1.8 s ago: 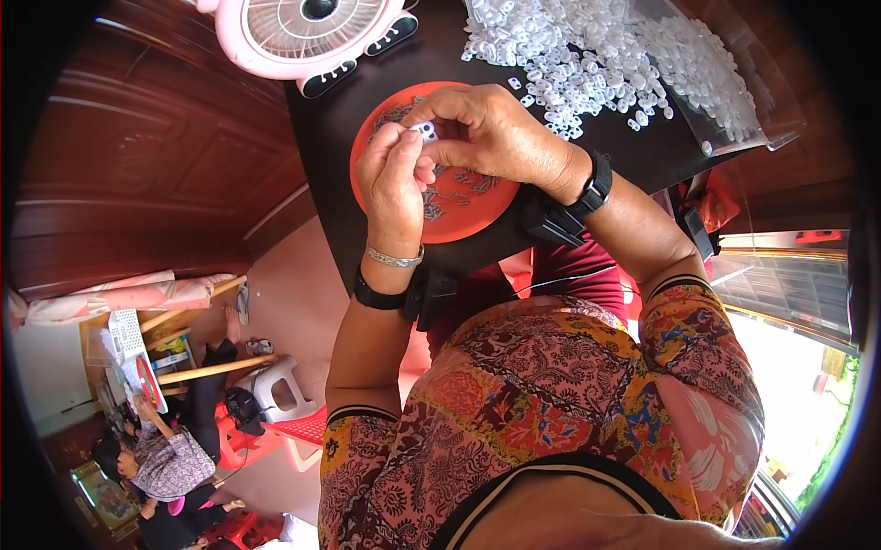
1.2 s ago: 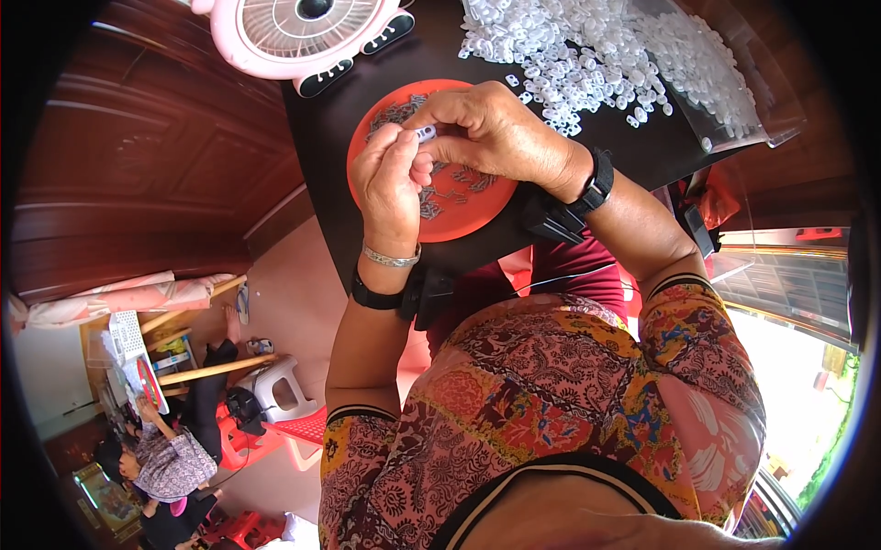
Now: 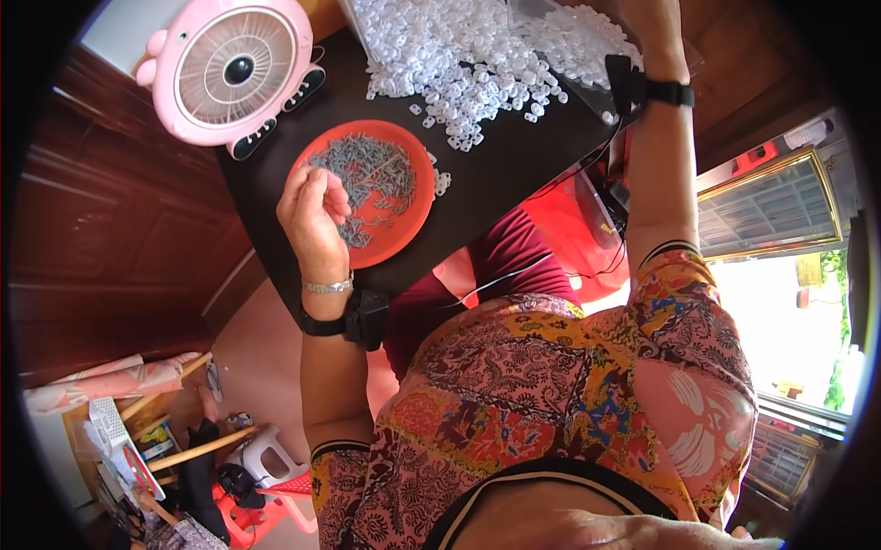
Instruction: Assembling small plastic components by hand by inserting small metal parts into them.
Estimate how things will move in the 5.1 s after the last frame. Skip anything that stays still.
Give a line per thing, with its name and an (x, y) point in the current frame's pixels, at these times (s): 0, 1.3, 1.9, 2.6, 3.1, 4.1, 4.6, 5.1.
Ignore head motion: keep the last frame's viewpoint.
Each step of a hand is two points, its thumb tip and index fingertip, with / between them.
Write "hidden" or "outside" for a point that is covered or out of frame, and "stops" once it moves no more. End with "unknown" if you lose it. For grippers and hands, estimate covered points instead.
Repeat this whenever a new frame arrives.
white plastic base piece: hidden (395, 153) (355, 160) (313, 169) (346, 166) stops
left hand: (315, 170)/(332, 184) (360, 166)/(374, 175) (357, 168)/(363, 174) (309, 172)/(318, 181) (345, 167)/(351, 178) (343, 173)/(350, 184) stops
right hand: outside (396, 141)/(388, 137) (359, 157)/(355, 152) (362, 187)/(351, 183) (343, 141)/(338, 148) (342, 160)/(345, 165) (340, 151)/(341, 155) (436, 88)/(438, 88)

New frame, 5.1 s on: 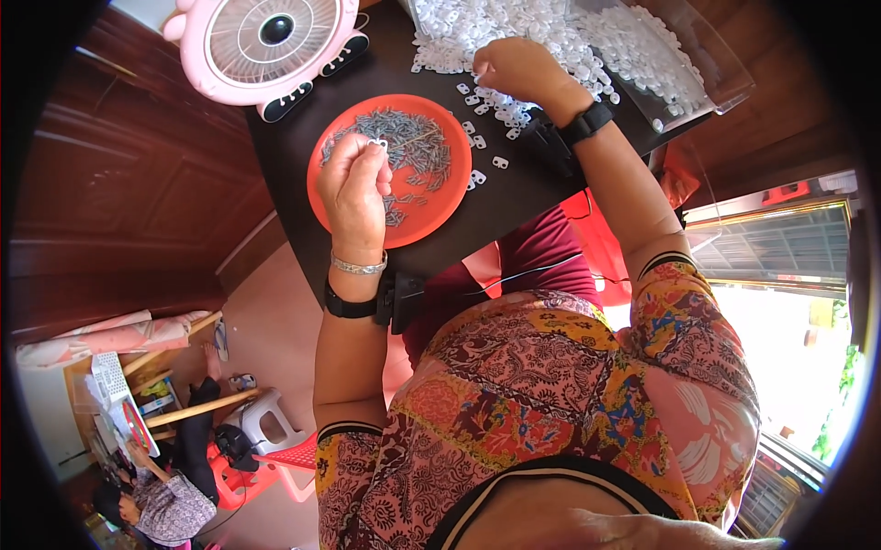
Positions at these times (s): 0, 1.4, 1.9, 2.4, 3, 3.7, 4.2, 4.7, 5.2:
white plastic base piece: (380, 144) (361, 142) (378, 146) (380, 147) (382, 148) (383, 152) (370, 145) stops
left hand: (375, 145)/(380, 161) (346, 144)/(362, 154) (372, 146)/(381, 157) (372, 148)/(381, 156) (373, 149)/(382, 157) (374, 150)/(381, 160) (365, 143)/(376, 150) (360, 140)/(375, 151) (353, 142)/(372, 148)
right hand: (484, 70)/(485, 70) (374, 137)/(363, 141) (380, 112)/(368, 116) (379, 124)/(368, 128) (382, 122)/(372, 129) (380, 129)/(369, 132) (382, 158)/(362, 138) (383, 163)/(357, 137) (374, 166)/(359, 140)

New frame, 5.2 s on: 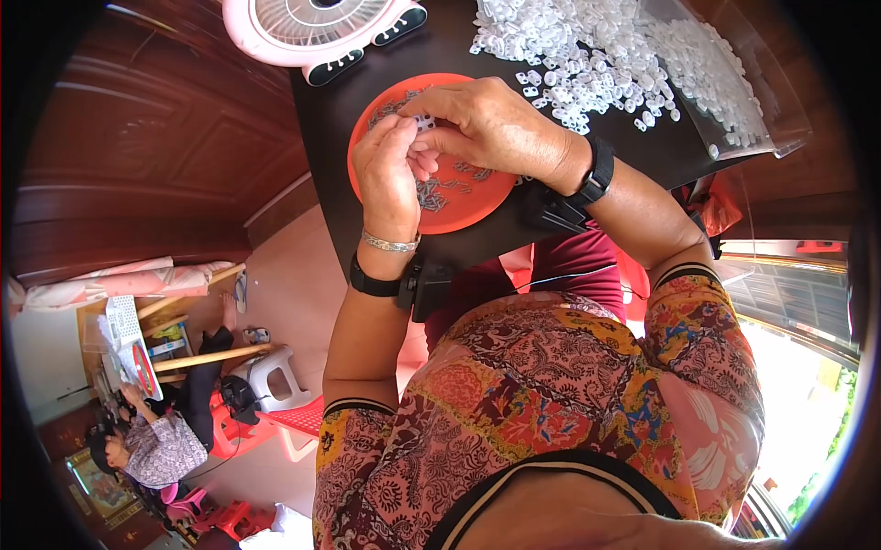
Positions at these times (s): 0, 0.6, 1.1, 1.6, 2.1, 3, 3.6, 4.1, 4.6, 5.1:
white plastic base piece: (424, 126) (420, 125) (424, 127) (426, 125) (499, 34) hidden hidden hidden hidden hidden
white plastic two-hole cap: (424, 122) (420, 122) (424, 123) (426, 121) (500, 30) hidden hidden hidden hidden hidden
right hand: (423, 145)/(411, 117) (419, 140)/(407, 117) (424, 143)/(413, 120) (424, 140)/(417, 120) (497, 48)/(497, 20) (565, 117)/(554, 110) (540, 135)/(538, 125) (508, 110)/(498, 97) (413, 115)/(402, 107) (419, 116)/(411, 111)

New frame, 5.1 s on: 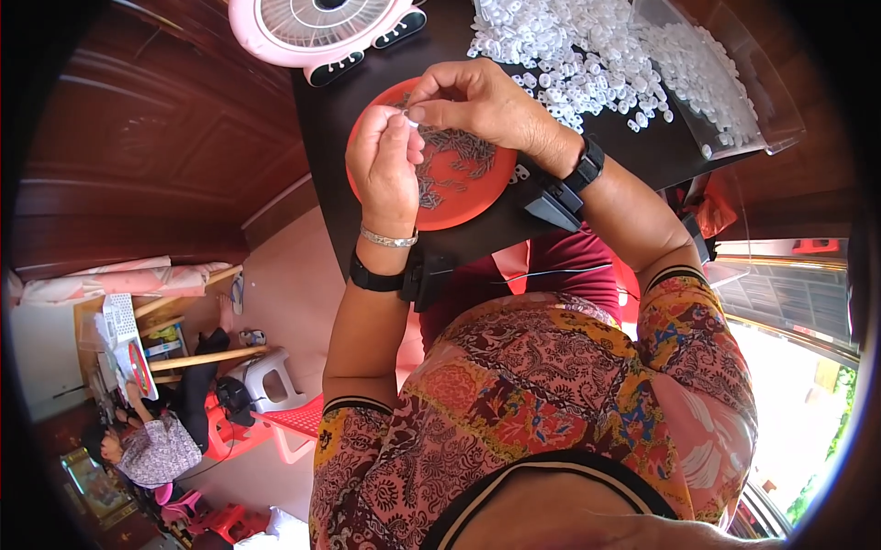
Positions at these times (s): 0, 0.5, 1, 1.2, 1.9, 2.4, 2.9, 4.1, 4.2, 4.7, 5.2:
white plastic base piece: (410, 121) (414, 119) (407, 117) (411, 116) (378, 114) (393, 115) (417, 118) (412, 114) (395, 113) (426, 215) (447, 223)
small metal pin: hidden hidden hidden hidden hidden hidden (416, 111) (411, 109) (395, 105) (430, 208) (450, 216)
left hand: (398, 115)/(410, 124) (399, 111)/(416, 122) (396, 112)/(404, 122) (404, 113)/(413, 122) (367, 112)/(382, 119) (387, 114)/(396, 120) (414, 121)/(420, 132) (408, 117)/(418, 123) (389, 116)/(400, 122) (421, 219)/(434, 225) (438, 223)/(450, 230)
right hand: (416, 115)/(408, 111) (418, 111)/(417, 109) (416, 117)/(409, 109) (416, 117)/(410, 115) (437, 197)/(424, 190) (410, 119)/(428, 118) (409, 96)/(429, 119) (411, 103)/(435, 108) (438, 58)/(459, 72) (570, 87)/(570, 78) (551, 99)/(549, 97)

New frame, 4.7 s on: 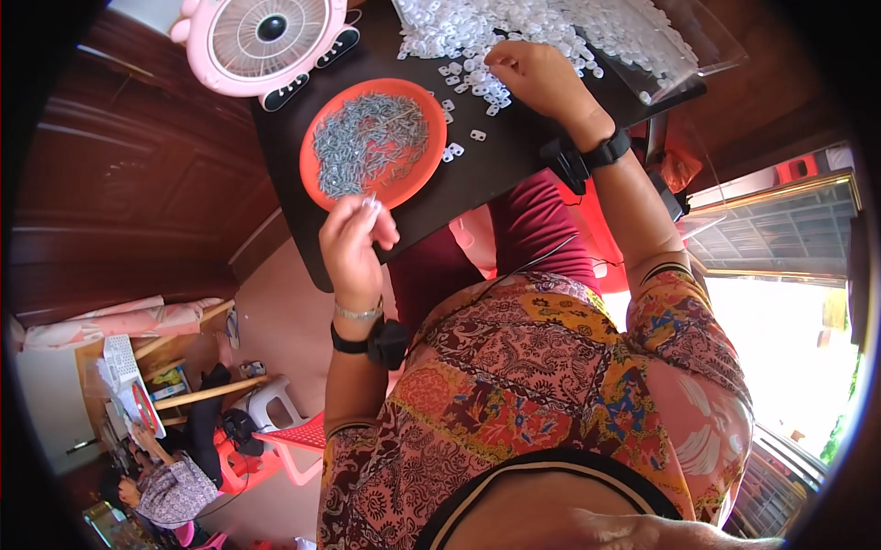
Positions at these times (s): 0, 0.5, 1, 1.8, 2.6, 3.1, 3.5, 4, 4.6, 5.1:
white plastic base piece: (370, 203) (393, 209) (394, 214) (396, 195) (415, 200) (406, 200) (424, 198) stops
white plastic two-hole cap: hidden hidden hidden (410, 189) (424, 180) (426, 201) (439, 169) (438, 179) (429, 190) (428, 194)
small metal pin: (373, 197) (394, 202) (395, 207) (394, 188) (417, 192) (406, 193) (427, 190) (431, 189) hidden hidden
left hand: (366, 207)/(379, 212) (384, 210)/(397, 215) (387, 214)/(397, 222) (387, 201)/(404, 201) (411, 202)/(417, 213) (396, 201)/(407, 207) (416, 199)/(424, 207) (422, 199)/(427, 210) (428, 197)/(429, 213) (418, 191)/(430, 205)
right hand: (494, 67)/(494, 59) (481, 83)/(480, 83) (460, 96)/(462, 90) (417, 181)/(411, 176) (437, 180)/(425, 172) (436, 211)/(418, 198) (443, 166)/(428, 163) (444, 177)/(429, 171) (439, 191)/(426, 183) (440, 214)/(423, 191)

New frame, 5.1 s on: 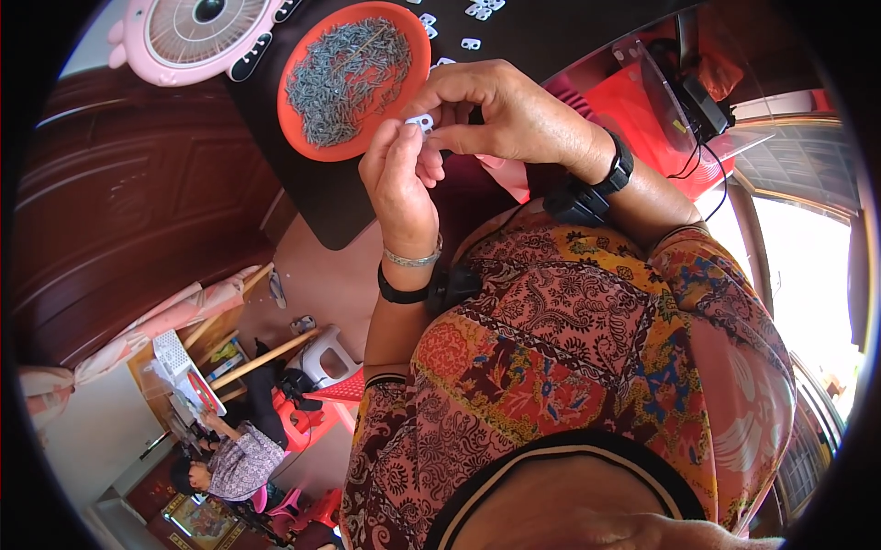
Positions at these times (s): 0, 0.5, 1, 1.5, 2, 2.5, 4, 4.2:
left hand: (406, 123)/(426, 135) (405, 119)/(429, 133) (396, 128)/(424, 145) (388, 136)/(421, 146) (400, 132)/(427, 148) (411, 138)/(436, 146) (424, 137)/(441, 148) (421, 137)/(440, 149)
right hand: (439, 143)/(412, 120) (433, 148)/(408, 118) (426, 151)/(405, 125) (420, 156)/(412, 127) (425, 153)/(420, 135) outside outside (502, 6)/outside

